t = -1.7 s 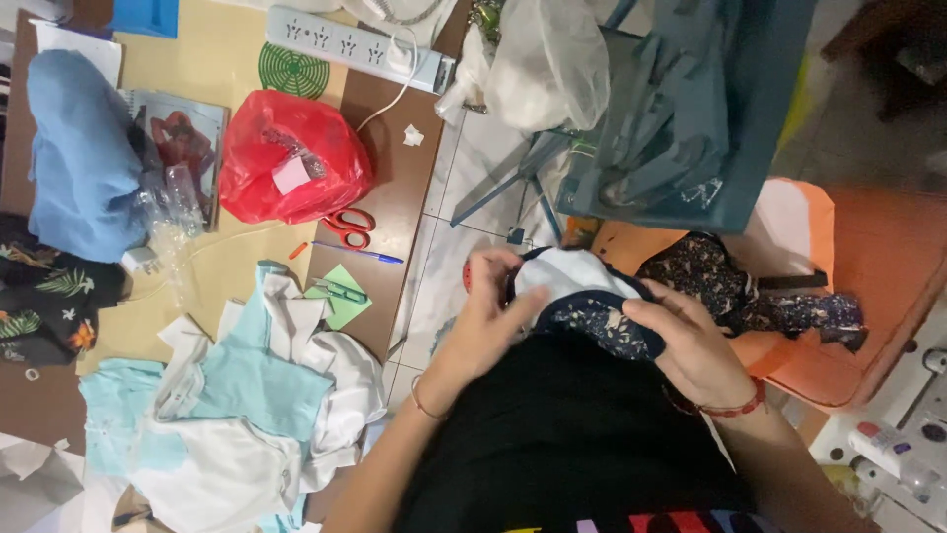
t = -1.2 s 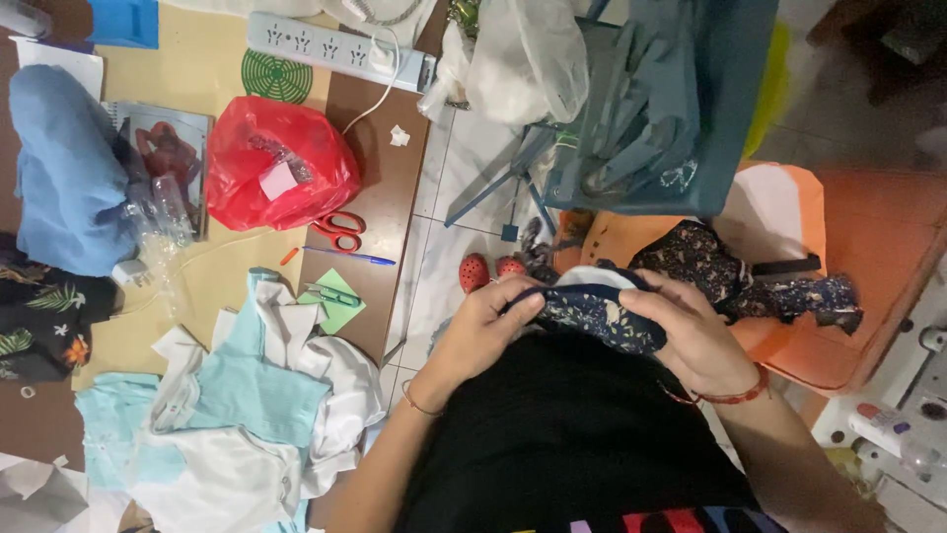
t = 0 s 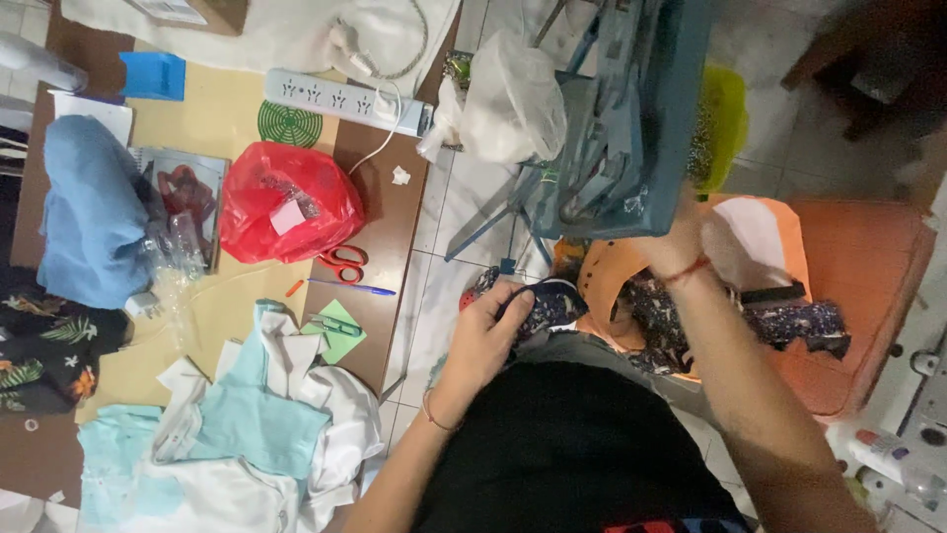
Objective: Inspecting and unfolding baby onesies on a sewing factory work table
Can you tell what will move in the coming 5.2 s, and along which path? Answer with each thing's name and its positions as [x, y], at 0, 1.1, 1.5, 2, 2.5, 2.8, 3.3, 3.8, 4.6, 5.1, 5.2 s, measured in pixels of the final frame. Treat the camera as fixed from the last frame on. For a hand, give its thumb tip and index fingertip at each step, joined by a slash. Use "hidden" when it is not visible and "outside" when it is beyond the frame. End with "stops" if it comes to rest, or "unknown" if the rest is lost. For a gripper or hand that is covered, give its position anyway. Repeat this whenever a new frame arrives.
navy patterned baby onesie: [545, 303] [552, 300] [551, 302] [542, 284] [537, 279] [545, 282] [550, 268] [544, 249] [548, 247] [544, 253] [558, 266]
left hand: [531, 295]/[537, 301] [539, 294]/[545, 299] [537, 294]/[543, 294] [528, 262]/[534, 267] [523, 261]/[530, 259] [528, 264]/[535, 266] [538, 241]/[539, 248] [536, 218]/[533, 224] [531, 217]/[529, 222] [538, 238]/[544, 239] [539, 256]/[544, 255]
right hand: [604, 205]/[594, 179] [675, 148]/[681, 149] [684, 150]/[681, 149] [561, 215]/[566, 198] [546, 218]/[557, 198] [551, 217]/[564, 195] [554, 230]/[557, 217] [554, 209]/[571, 188] [563, 219]/[580, 193] [570, 256]/[579, 237] [569, 278]/[578, 246]

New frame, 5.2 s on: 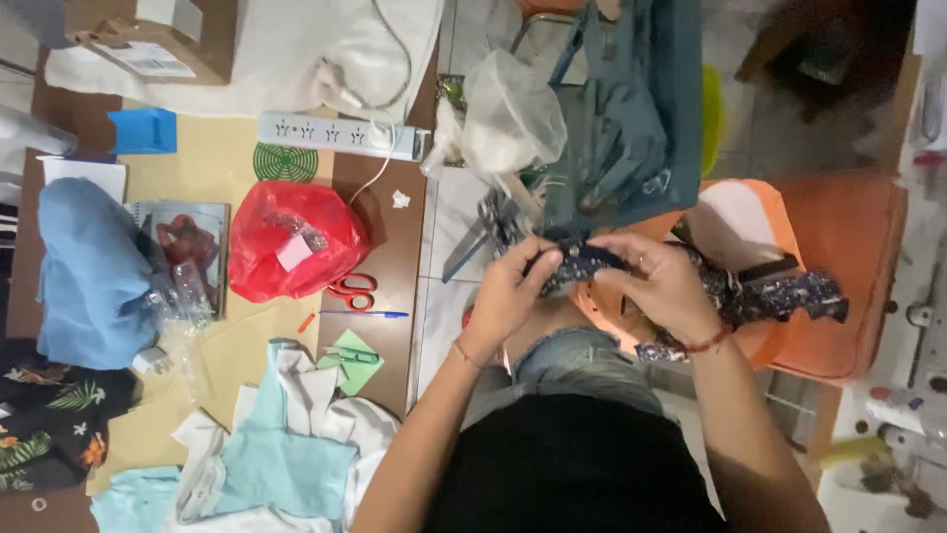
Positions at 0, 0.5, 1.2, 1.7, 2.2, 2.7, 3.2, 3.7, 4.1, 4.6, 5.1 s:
navy patterned baby onesie: [576, 261] [609, 277] [588, 304] [577, 309] [581, 309] [586, 306] [584, 306] [581, 304] [574, 296] [557, 295] [565, 297]
left hand: [558, 252]/[561, 252] [610, 279]/[602, 272] [591, 299]/[585, 290] [579, 300]/[578, 292] [578, 305]/[577, 295] [581, 302]/[580, 293] [579, 302]/[576, 294] [579, 298]/[576, 290] [563, 286]/[566, 280] [546, 285]/[551, 280] [564, 281]/[563, 274]
right hand: [588, 271]/[592, 240] [649, 193]/[656, 199] [657, 140]/[650, 137] [640, 162]/[629, 172] [591, 228]/[567, 232] [653, 145]/[659, 135] [662, 145]/[664, 132] [679, 138]/[678, 137] [576, 195]/[582, 195] [563, 211]/[577, 207] [581, 269]/[575, 268]

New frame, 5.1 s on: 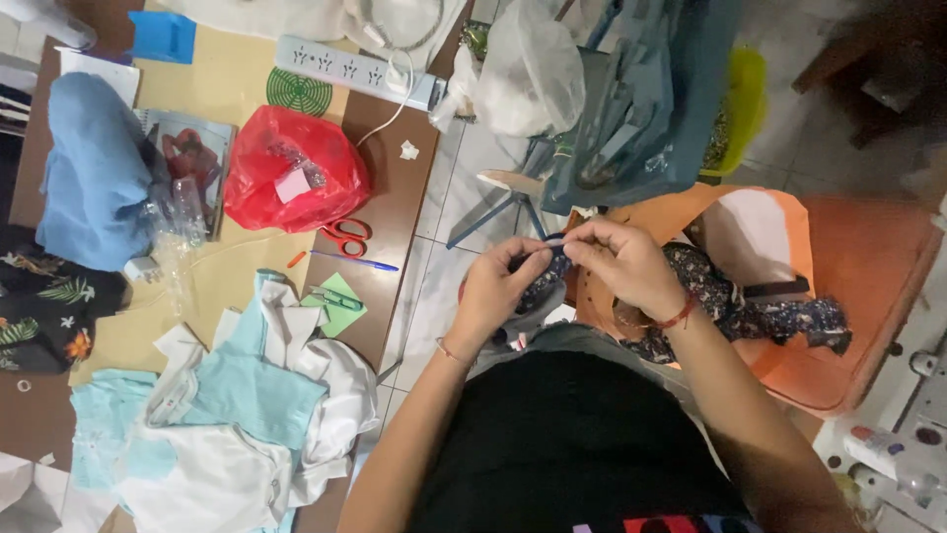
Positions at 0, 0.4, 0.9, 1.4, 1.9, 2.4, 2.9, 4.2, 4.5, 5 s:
navy patterned baby onesie: [547, 272] [562, 241] [557, 232] [555, 224] [558, 223] [538, 253] [529, 450] [487, 495] [449, 492] [438, 503]
left hand: [549, 255]/[550, 248] [551, 209]/[551, 210] [543, 195]/[538, 205] [545, 180]/[540, 194] [534, 192]/[537, 199] [534, 265]/[535, 237] [511, 427]/[512, 427] outside/[481, 526] outside [431, 516]/[434, 508]
right hand: [568, 245]/[563, 244] [582, 211]/[580, 199] [572, 178]/[579, 167] [572, 182]/[581, 181] [574, 182]/[586, 193] [559, 246]/[566, 228] [557, 498]/[554, 506] [509, 502]/[518, 489] [498, 477]/[512, 472] [444, 530]/[449, 512]

